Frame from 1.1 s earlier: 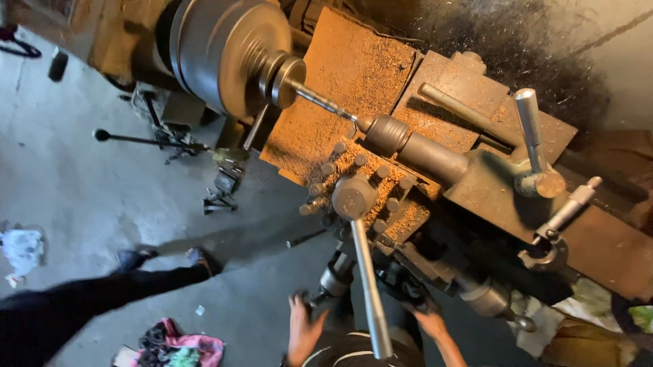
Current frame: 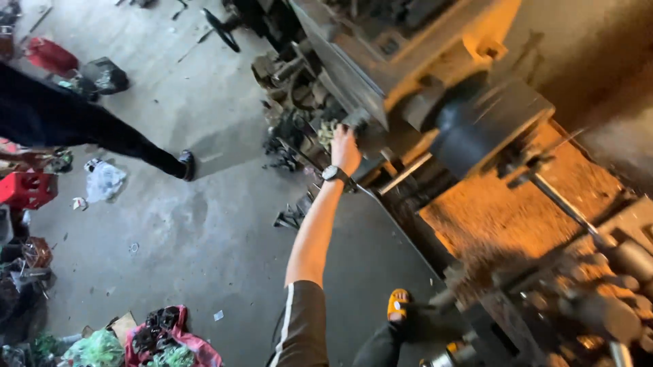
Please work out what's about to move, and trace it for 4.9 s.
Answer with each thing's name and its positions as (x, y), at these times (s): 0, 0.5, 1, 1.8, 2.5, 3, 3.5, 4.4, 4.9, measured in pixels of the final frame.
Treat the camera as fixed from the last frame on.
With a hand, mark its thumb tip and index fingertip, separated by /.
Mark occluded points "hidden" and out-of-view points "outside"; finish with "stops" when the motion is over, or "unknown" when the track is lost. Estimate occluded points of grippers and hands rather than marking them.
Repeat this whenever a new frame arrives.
steel tailstock clamp lever: hidden hidden hidden (625, 244) outside outside hidden hidden hidden
cross-slide crank with silver dial: (445, 360) (445, 360) (445, 360) (445, 360) (445, 360) outside outside outside outside
lathe carriage with tool post and long handle: (602, 314) (602, 314) (602, 314) (602, 314) (602, 314) (602, 314) (602, 314) (550, 303) (514, 306)
lathe tailstock with live center: (635, 257) (635, 257) (635, 257) (635, 257) (635, 257) (635, 257) (635, 257) (635, 257) outside
left hand: (360, 149)/(353, 129) (340, 182)/(335, 169) outside outside outside outside outside outside/(437, 361) outside

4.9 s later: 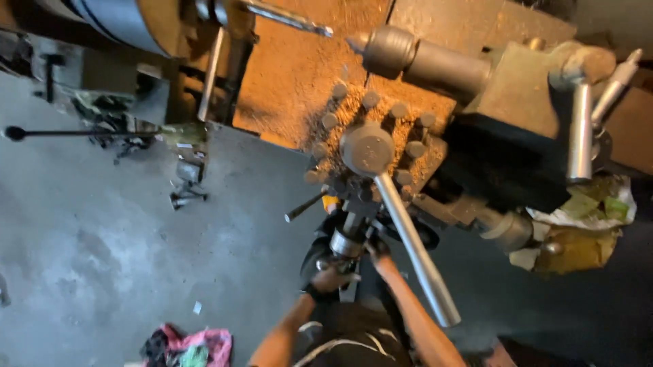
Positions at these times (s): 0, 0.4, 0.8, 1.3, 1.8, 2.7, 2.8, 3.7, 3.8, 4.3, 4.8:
black carriage handwheel: (406, 231) (427, 225) (465, 237) (451, 236) (458, 240) hidden hidden (323, 266) (323, 266) hidden hidden
cross-slide crank with silver dial: (342, 255) (369, 253) (369, 253) (369, 253) (369, 253) (369, 253) (369, 253) (369, 253) (369, 253) hidden hidden
lathe carriage with tool post and long handle: (367, 150) (359, 139) (445, 165) (373, 139) (437, 136) (396, 180) (396, 180) (396, 180) (396, 180) (396, 180) hidden
lathe tailstock with live center: (520, 90) (523, 105) (591, 124) (555, 96) (592, 106) hidden hidden hidden hidden hidden hidden
small dark metal tool: hidden hidden hidden hidden hidden hidden outside (87, 124) (146, 133) (270, 163) (276, 113)
left hand: (359, 264)/(357, 255) (274, 289)/(269, 301) (312, 295)/(308, 288) (302, 310)/(298, 309) (293, 295)/(289, 292) outside outside (95, 131)/(102, 130) (123, 133)/(155, 142) (204, 227)/(212, 230) (210, 279)/(218, 277)
right hand: (379, 246)/(381, 250) (391, 238)/(388, 247) (434, 261)/(429, 271) (440, 241)/(439, 247) (403, 236)/(401, 229) (40, 181)/(41, 152) outside (98, 147)/(128, 141) (139, 146)/(152, 149) (263, 163)/(264, 162) (275, 122)/(277, 117)

